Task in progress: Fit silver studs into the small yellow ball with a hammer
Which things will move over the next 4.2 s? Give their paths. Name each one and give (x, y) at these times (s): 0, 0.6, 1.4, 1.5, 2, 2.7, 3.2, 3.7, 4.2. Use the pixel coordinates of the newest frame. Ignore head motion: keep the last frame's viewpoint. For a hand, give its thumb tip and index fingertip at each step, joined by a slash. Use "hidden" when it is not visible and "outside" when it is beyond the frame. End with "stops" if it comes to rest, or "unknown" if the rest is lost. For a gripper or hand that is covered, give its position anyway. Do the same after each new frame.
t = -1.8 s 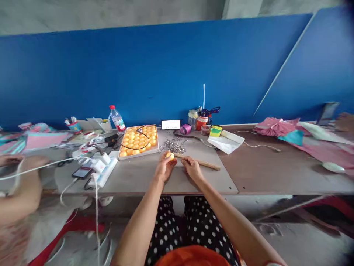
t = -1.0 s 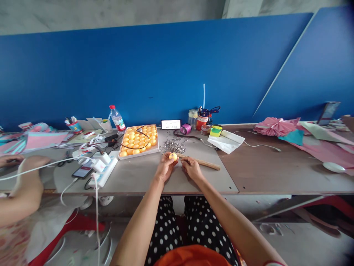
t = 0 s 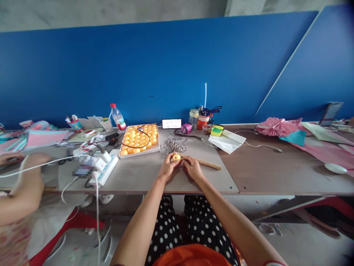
right hand: (183, 161)/(182, 162) (191, 156)/(192, 156) (185, 156)/(186, 156) (184, 157)/(185, 157) (187, 155)/(189, 156) stops

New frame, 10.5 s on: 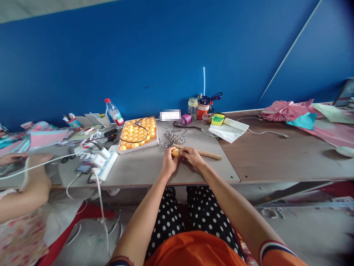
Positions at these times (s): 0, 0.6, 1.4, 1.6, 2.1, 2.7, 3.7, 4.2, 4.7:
left hand: (178, 155)/(176, 149) (178, 155)/(176, 149) (179, 155)/(176, 149) (178, 154)/(174, 148) (173, 149)/(172, 147) stops
right hand: (180, 154)/(180, 154) (179, 154)/(179, 154) (184, 148)/(184, 151) (186, 147)/(187, 151) (183, 148)/(184, 151) (183, 143)/(182, 141) (185, 144)/(184, 146) (181, 148)/(180, 151) (181, 149)/(181, 151)

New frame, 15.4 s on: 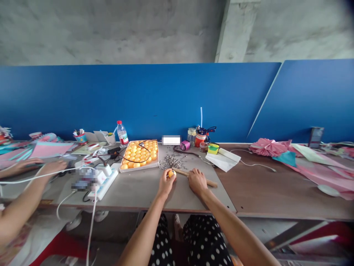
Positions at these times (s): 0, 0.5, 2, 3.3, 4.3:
wooden-handled hammer: (188, 174) (189, 170) (192, 179) (192, 183) (209, 174)
right hand: (190, 175)/(190, 176) (192, 173)/(191, 170) (197, 182)/(195, 182) (196, 184)/(195, 184) (210, 174)/(210, 176)

